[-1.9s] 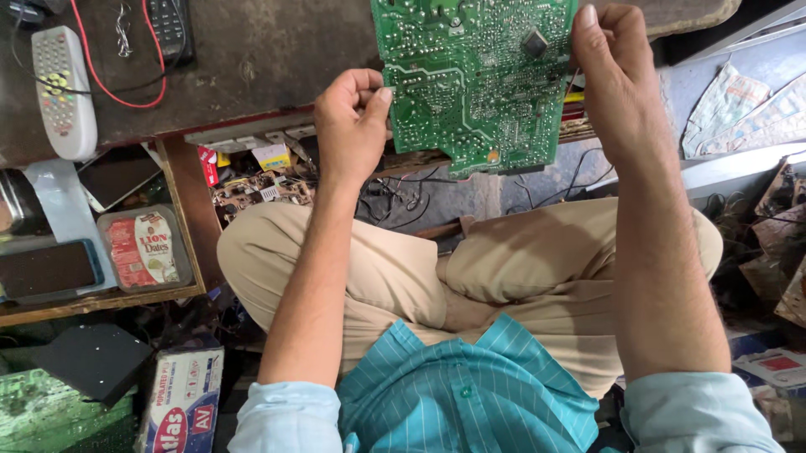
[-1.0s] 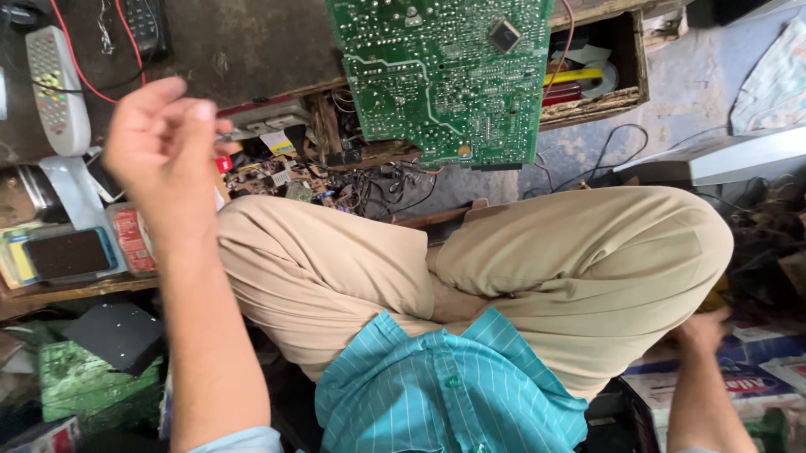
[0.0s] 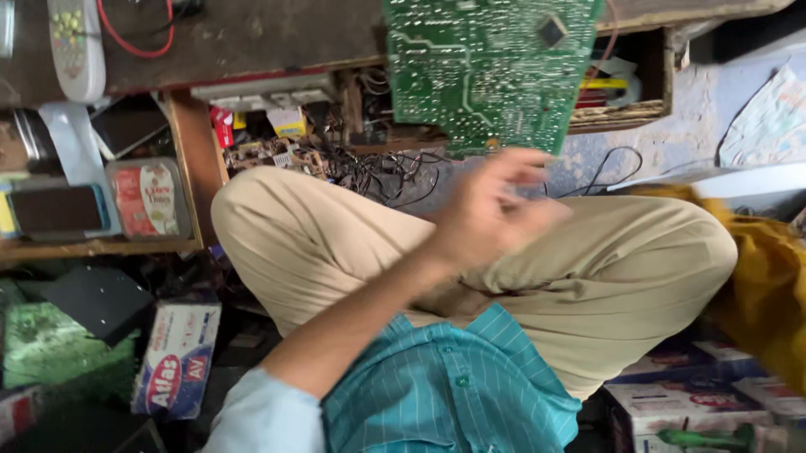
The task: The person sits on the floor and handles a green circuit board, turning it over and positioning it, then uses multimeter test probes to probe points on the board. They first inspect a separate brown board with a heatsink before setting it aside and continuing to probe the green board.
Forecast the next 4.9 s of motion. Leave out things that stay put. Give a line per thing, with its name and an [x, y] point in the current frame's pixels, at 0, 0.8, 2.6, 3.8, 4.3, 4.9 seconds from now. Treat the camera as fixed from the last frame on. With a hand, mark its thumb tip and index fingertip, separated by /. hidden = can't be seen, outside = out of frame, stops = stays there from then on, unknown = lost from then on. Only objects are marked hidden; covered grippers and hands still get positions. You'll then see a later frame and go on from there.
mustard yellow cloth: [763, 289] [722, 262] hidden outside hidden hidden
plastic-wrapped multimeter: hidden hidden hidden outside outside [269, 1]
test probe with red lead: hidden hidden hidden hidden [466, 273] [446, 218]
left hand: [547, 209]/[544, 163] [785, 370]/[795, 301] unknown
right hand: [766, 293]/[793, 302] [770, 361]/[777, 352] [725, 299]/[702, 309] [293, 449]/[223, 140] [439, 307]/[432, 271] [453, 226]/[464, 171]

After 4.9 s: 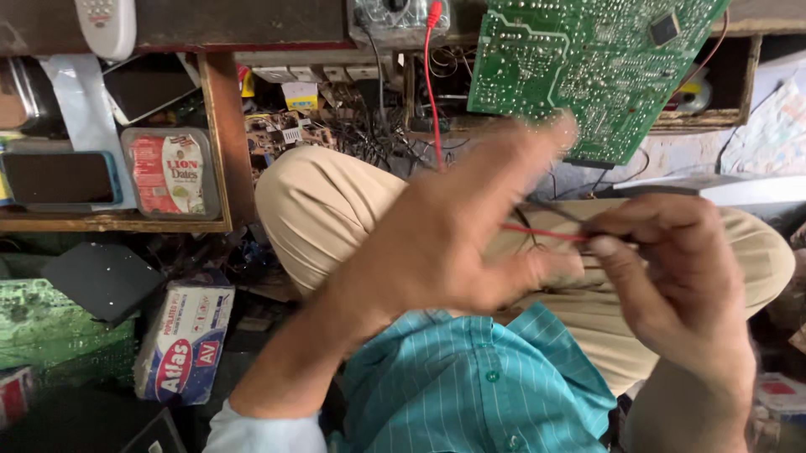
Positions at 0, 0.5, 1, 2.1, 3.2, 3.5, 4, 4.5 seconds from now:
test probe with black lead: [554, 211] [559, 269] [559, 278] [475, 90] [409, 78] [381, 52] [423, 67] [426, 56]
test probe with red lead: [602, 239] [531, 278] [752, 268] [718, 170] [582, 139] [605, 156] [576, 103] [541, 86]
left hand: [564, 261]/[551, 130] [517, 318]/[492, 279] [491, 297]/[447, 286] [469, 80]/[423, 2] [441, 75]/[439, 68] [406, 39]/[408, 20] [461, 44]/[458, 29] [462, 34]/[462, 20]
right hand: [603, 244]/[628, 208] [713, 268]/[588, 233] outside [705, 162]/[655, 143] [580, 149]/[597, 142] [625, 163]/[621, 137] [578, 109]/[575, 96] [535, 86]/[550, 80]

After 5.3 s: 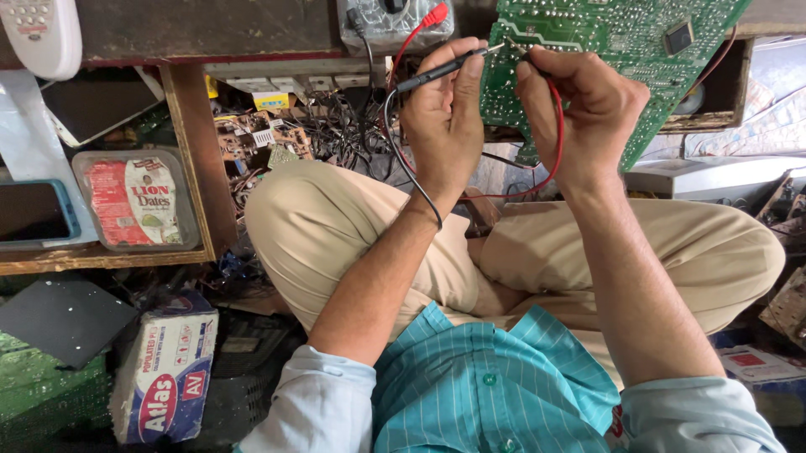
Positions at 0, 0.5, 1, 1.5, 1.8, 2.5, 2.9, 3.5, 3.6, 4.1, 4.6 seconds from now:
test probe with black lead: [441, 70] [439, 70] [438, 69] [434, 64] [436, 63] [437, 57] [432, 57] [429, 37] stops
test probe with red lead: [531, 60] [525, 58] [522, 60] [533, 77] [534, 77] [520, 65] [537, 62] [540, 62] [540, 60] [521, 47] [517, 46]
left hand: [478, 55]/[476, 41] [477, 59]/[474, 43] [476, 54]/[474, 41] [473, 50]/[473, 33] [475, 48]/[477, 34] [473, 46]/[473, 33] [472, 39]/[471, 24] [467, 19]/[471, 5] [470, 16]/[474, 2] [476, 15]/[479, 5] [476, 20]/[477, 8]
right hand: [529, 68]/[537, 65] [524, 68]/[533, 62] [524, 71]/[530, 66] [533, 83]/[540, 83] [532, 81]/[539, 83] [516, 70]/[526, 69] [535, 69]/[541, 69] [539, 69]/[546, 72] [540, 67]/[546, 68] [522, 54]/[527, 52] [515, 56]/[520, 57]

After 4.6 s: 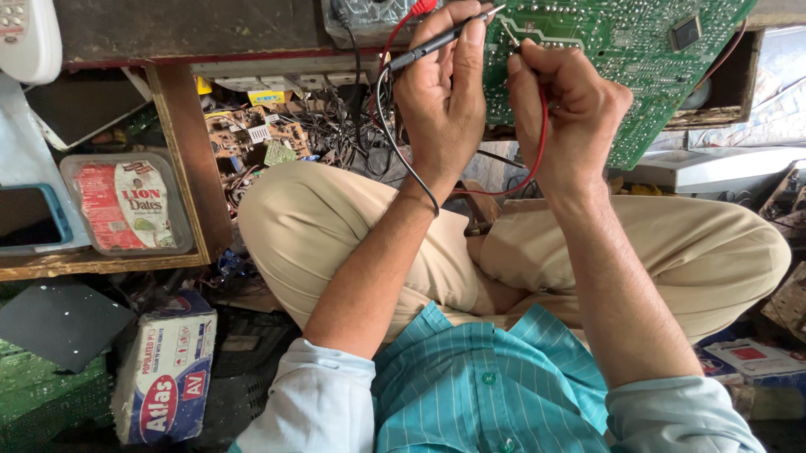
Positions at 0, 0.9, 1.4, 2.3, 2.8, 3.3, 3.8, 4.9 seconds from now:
test probe with black lead: [436, 43] [440, 36] [442, 36] [444, 40] [443, 43] [442, 43] [461, 59] [460, 44]
test probe with red lead: [520, 49] [589, 28] [556, 11] [534, 6] [528, 7] [532, 2] outside outside
left hand: [478, 24]/[479, 12] [478, 14]/outside [482, 17]/[470, 1] [483, 18]/[476, 5] [481, 19]/[475, 4] [481, 19]/[474, 2] [498, 34]/[491, 9] [497, 17]/outside
right hand: [518, 59]/[523, 60] [589, 38]/[591, 36] [557, 16]/[566, 16] [529, 14]/[538, 17] [524, 11]/[533, 21] [534, 9]/[540, 13] [585, 1]/outside outside

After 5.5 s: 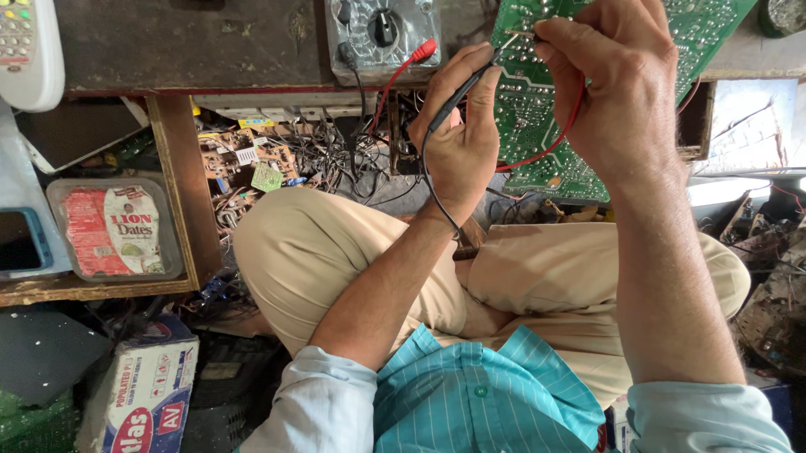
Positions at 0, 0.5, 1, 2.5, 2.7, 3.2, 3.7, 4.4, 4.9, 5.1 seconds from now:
test probe with black lead: [461, 93] [457, 98] [461, 99] [472, 101] [472, 101] [474, 97] [475, 88] [474, 81] stops
test probe with red lead: [542, 38] [585, 58] [570, 93] [549, 62] [544, 62] [558, 69] [556, 82] [554, 78] [545, 77] [539, 79]
left hand: [491, 72]/[485, 58] [490, 79]/[482, 63] [494, 85]/[485, 69] [507, 83]/[501, 71] [505, 83]/[499, 70] [508, 79]/[498, 65] [511, 69]/[501, 54] [512, 62]/[502, 47] stops
right hand: [563, 53]/[547, 35] [586, 69]/[587, 52] [570, 96]/[576, 91] [546, 69]/[553, 66] [542, 69]/[549, 65] [556, 76]/[561, 68] [552, 87]/[564, 74] [550, 81]/[561, 73] [541, 81]/[552, 72] [535, 85]/[543, 79]

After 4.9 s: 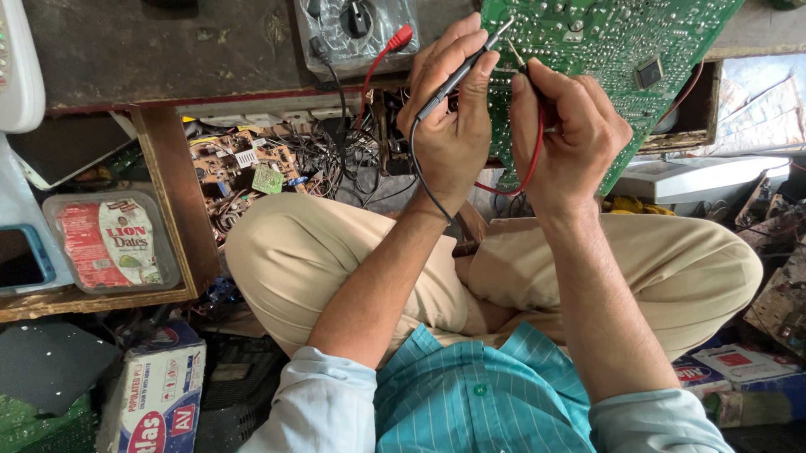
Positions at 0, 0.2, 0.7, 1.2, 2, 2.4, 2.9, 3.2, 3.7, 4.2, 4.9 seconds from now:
test probe with red lead: [525, 72] [520, 74] [517, 76] [534, 70] [533, 60] [530, 53] [520, 57] [518, 55] [562, 78] [541, 84] [546, 84]
left hand: [490, 57]/[483, 42] [489, 58]/[482, 43] [488, 56]/[482, 41] [485, 63]/[477, 48] [486, 69]/[479, 56] [487, 70]/[481, 57] [484, 72]/[478, 58] [481, 72]/[475, 58] [489, 64]/[479, 47] [486, 68]/[477, 54] [488, 74]/[483, 67]
right hand: [522, 77]/[532, 66] [516, 81]/[524, 74] [513, 81]/[521, 80] [530, 78]/[538, 69] [531, 64]/[539, 55] [528, 58]/[536, 48] [516, 63]/[524, 65] [512, 62]/[521, 67] [559, 82]/[568, 73] [538, 87]/[547, 81] [542, 86]/[552, 82]

